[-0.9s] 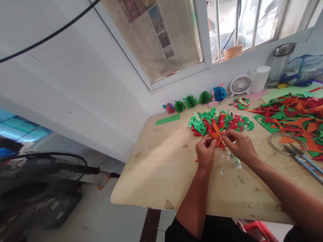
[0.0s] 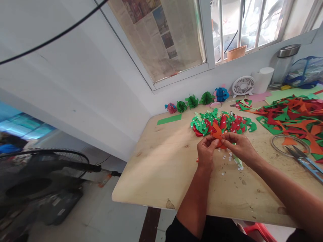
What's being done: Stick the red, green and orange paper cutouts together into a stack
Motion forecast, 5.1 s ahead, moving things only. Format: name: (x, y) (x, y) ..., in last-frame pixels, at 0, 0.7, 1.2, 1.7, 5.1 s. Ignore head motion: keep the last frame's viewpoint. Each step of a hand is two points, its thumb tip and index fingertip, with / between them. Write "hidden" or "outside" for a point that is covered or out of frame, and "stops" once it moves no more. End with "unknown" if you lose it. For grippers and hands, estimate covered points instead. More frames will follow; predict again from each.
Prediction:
orange paper cutout stack: (218, 134) (217, 137) (217, 138) (222, 135) (224, 133)

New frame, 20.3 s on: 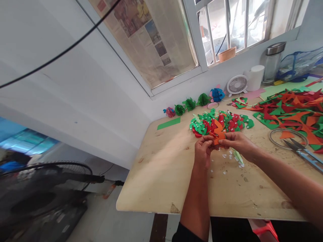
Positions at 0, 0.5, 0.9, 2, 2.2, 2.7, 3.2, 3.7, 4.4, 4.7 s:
orange paper cutout stack: (218, 134) (218, 134) (215, 138) (204, 139) (207, 139) (209, 139) (211, 139) (212, 140) stops
single orange paper cutout: hidden hidden hidden (217, 140) (219, 141) (218, 129) (215, 135) hidden hidden hidden
left hand: (213, 141)/(213, 140) (216, 142)/(215, 142) (211, 139)/(213, 137) (201, 136)/(201, 137) (202, 136)/(202, 137) (204, 136)/(205, 136) (207, 138)/(209, 137) (207, 137)/(208, 137) (210, 137)/(211, 137) (211, 137)/(212, 138)
right hand: (217, 141)/(218, 146) (218, 140)/(218, 145) (216, 147)/(216, 150) (222, 142)/(225, 142) (224, 141)/(225, 142) (222, 132)/(224, 136) (220, 141)/(221, 142) (217, 138)/(218, 143) stops

